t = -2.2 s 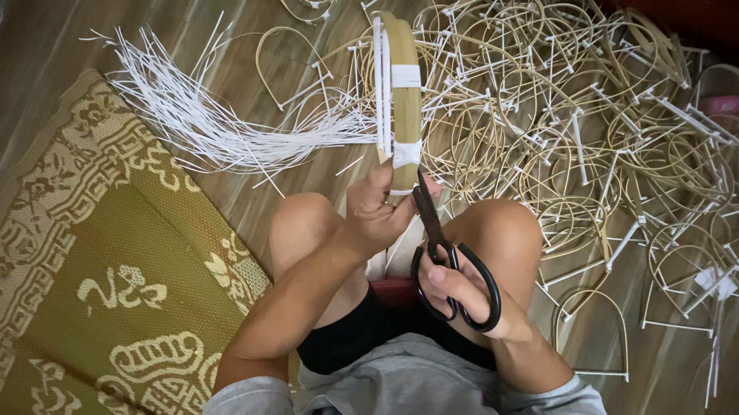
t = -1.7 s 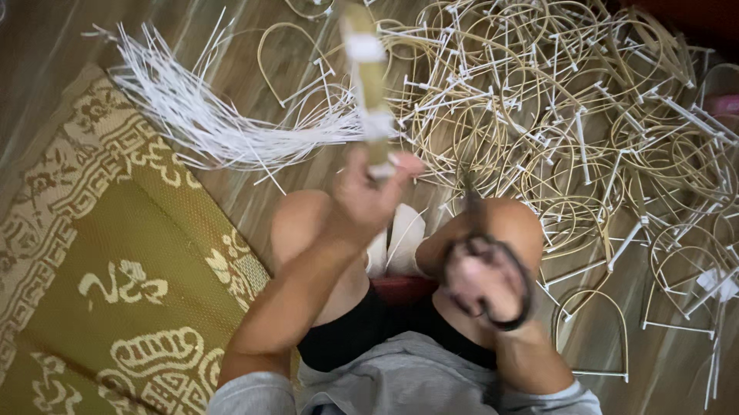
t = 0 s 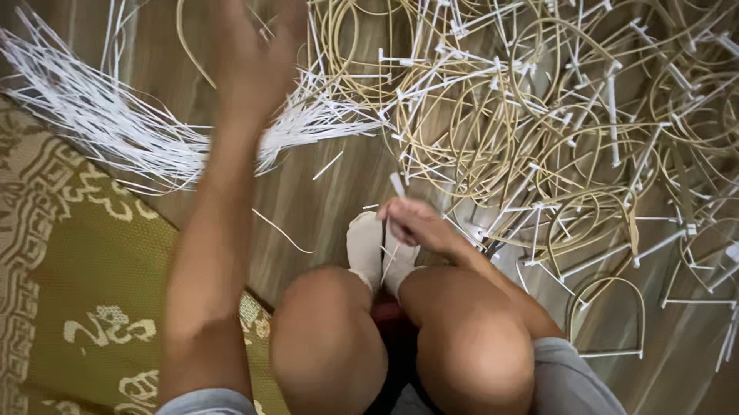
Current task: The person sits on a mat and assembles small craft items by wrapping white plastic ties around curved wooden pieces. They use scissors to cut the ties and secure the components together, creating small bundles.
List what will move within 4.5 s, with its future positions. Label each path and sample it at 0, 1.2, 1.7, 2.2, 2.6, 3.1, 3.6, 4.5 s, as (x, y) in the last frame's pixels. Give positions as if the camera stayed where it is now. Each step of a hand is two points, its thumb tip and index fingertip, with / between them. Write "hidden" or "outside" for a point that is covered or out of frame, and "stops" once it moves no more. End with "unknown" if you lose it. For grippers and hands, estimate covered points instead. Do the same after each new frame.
pair of wooden arches with white crossbars: hidden hidden hidden (493, 116) (507, 126) (453, 144) (453, 168) (528, 144)
single wooden arch with white crossbar: hidden hidden hidden hidden hidden hidden (290, 193) (311, 183)
left hand: (307, 20)/outside (225, 257)/(232, 263) (397, 205)/(399, 186) (475, 158)/(478, 124) (492, 190)/(495, 169) (461, 176)/(483, 136) (435, 164)/(439, 188) (278, 195)/(270, 200)
right hand: (386, 201)/(371, 217) (456, 158)/(483, 129) (433, 124)/(477, 71) (476, 98)/(522, 55) (539, 75)/(546, 55) (572, 108)/(599, 69) (483, 122)/(473, 102) (639, 113)/(621, 101)

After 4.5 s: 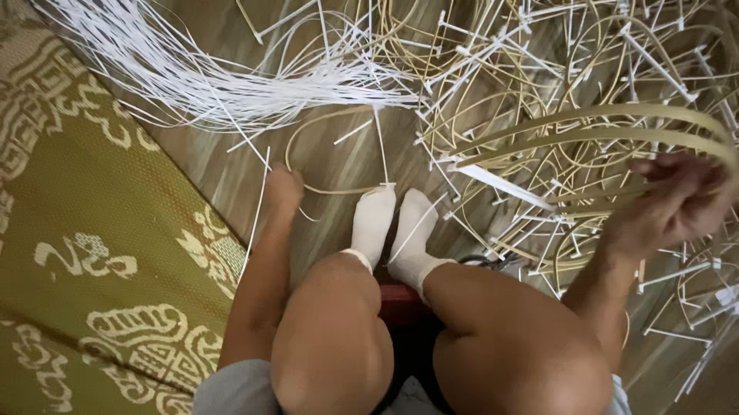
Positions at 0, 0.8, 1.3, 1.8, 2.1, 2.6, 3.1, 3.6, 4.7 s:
pair of wooden arches with white crossbars: (589, 156) (478, 172) (385, 159) (356, 161) (360, 163) (363, 158) (367, 161) (366, 161) (363, 153)
left hand: (299, 156)/(288, 160) (449, 161)/(446, 185) (366, 158)/(359, 173) (346, 154)/(327, 174) (354, 160)/(332, 175) (364, 170)/(361, 174) (362, 172)/(360, 177) (356, 174)/(351, 182) (351, 159)/(351, 167)
right hand: (725, 147)/(709, 130) (524, 140)/(522, 118) (401, 146)/(394, 141) (362, 145)/(348, 122) (359, 182)/(347, 146) (363, 172)/(348, 146) (372, 175)/(356, 153) (371, 172)/(357, 151) (362, 159)/(348, 140)

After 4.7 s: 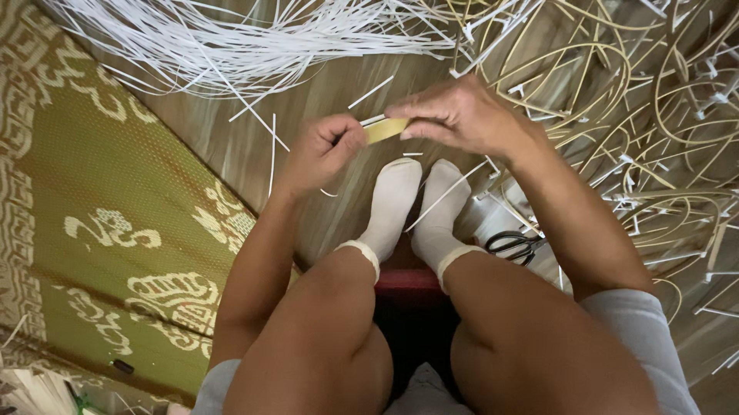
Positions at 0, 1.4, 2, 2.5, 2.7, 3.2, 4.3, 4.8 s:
pair of wooden arches with white crossbars: (383, 127) (382, 147) (325, 157) (332, 150) (307, 147) (254, 260) hidden hidden
left hand: (368, 131)/(369, 140) (365, 169)/(366, 178) (310, 191)/(315, 197) (314, 187)/(324, 196) (291, 183)/(305, 192) (207, 313)/(236, 300) outside unknown
right hand: (381, 139)/(362, 115) (410, 78)/(400, 62) outside outside outside unknown

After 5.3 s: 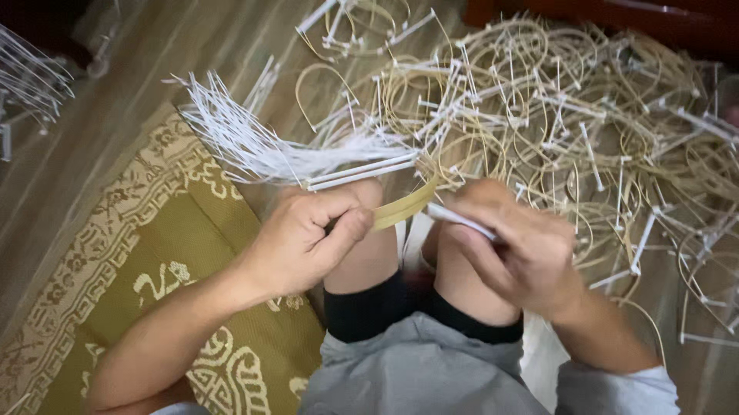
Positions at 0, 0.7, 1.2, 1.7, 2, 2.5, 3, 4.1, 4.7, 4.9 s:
pair of wooden arches with white crossbars: (387, 198) (378, 226) (379, 228) (382, 223) (384, 221) (387, 217) (388, 212) stops
long white plastic tie: (460, 221) (407, 232) (412, 235) (416, 222) (414, 220) (433, 221) (382, 240) (365, 244) (367, 237) (365, 233)
left hand: (369, 210)/(353, 227) (373, 244)/(362, 247) (376, 237)/(365, 243) (373, 230)/(367, 233) (372, 232)/(368, 235) (368, 227)/(368, 232) (355, 218)/(340, 248) (345, 224)/(342, 249) (349, 217)/(348, 233) (354, 217)/(352, 233)
right hand: (445, 222)/(443, 194) (424, 233)/(411, 206) (429, 233)/(410, 202) (430, 228)/(409, 197) (422, 232)/(408, 202) (453, 222)/(437, 215) (399, 247)/(395, 253) (380, 261)/(378, 270) (382, 250)/(376, 255) (379, 243)/(373, 246)

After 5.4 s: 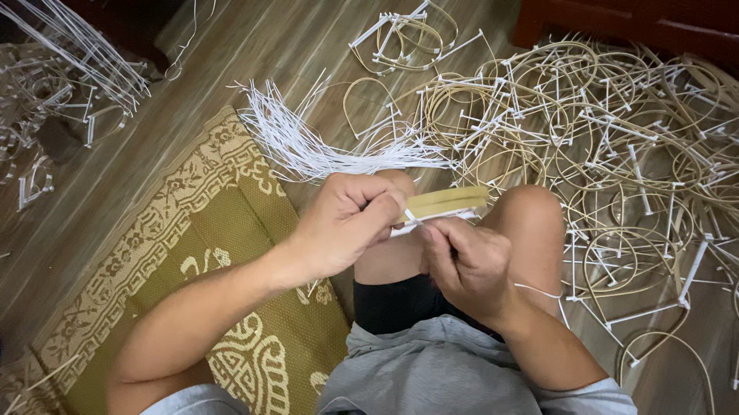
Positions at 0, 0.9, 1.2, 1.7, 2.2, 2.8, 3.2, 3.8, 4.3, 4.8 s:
pair of wooden arches with white crossbars: (433, 207) (463, 236) (471, 248) (451, 178) (475, 198) (483, 187) (482, 181) (233, 51) (404, 208) (402, 200)
long white plastic tie: (413, 219) (426, 225) (435, 213) (423, 180) (506, 189) (480, 208) (468, 199) (330, 119) (404, 233) (399, 219)
left hand: (403, 201)/(401, 228) (413, 237)/(419, 252) (429, 241)/(431, 258) (420, 177)/(422, 189) (477, 211)/(477, 210) (457, 191)/(454, 202) (457, 188)/(452, 204) (200, 45)/(209, 66) (395, 223)/(390, 237) (381, 216)/(375, 232)
right hand: (423, 225)/(420, 231) (426, 207)/(420, 206) (440, 186)/(432, 183) (428, 271)/(429, 223) (490, 208)/(480, 199) (474, 245)/(469, 249) (455, 229)/(452, 231) (597, 242)/(594, 264) (408, 249)/(399, 257) (408, 236)/(397, 247)

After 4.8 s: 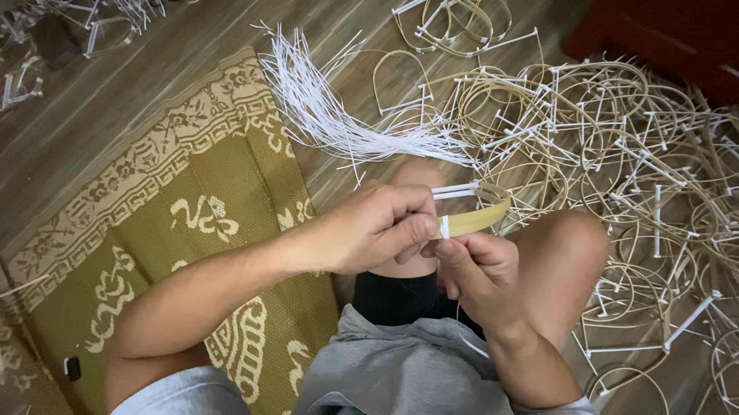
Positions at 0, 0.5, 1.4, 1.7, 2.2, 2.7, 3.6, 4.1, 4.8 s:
pair of wooden arches with white crossbars: (460, 213) (456, 214) (503, 215) (407, 120) (418, 97) (467, 132) (524, 116) (523, 102) (498, 115)
long white plastic tie: (445, 228) (440, 229) (464, 179) (431, 206) (487, 197) (473, 156) (497, 155) (496, 139) (504, 136)
left hand: (434, 225)/(421, 239) (431, 225)/(425, 244) (462, 231)/(458, 241) (442, 199)/(438, 194) (449, 208)/(438, 201) (439, 162)/(431, 173) (488, 158)/(471, 165) (493, 126)/(489, 139) (504, 157)/(503, 162)
right hand: (445, 246)/(429, 253) (439, 246)/(425, 254) (442, 141)/(438, 126) (486, 233)/(503, 184) (493, 221)/(488, 220) (468, 179)/(470, 176) (503, 204)/(505, 178) (496, 173)/(485, 174) (518, 166)/(525, 137)

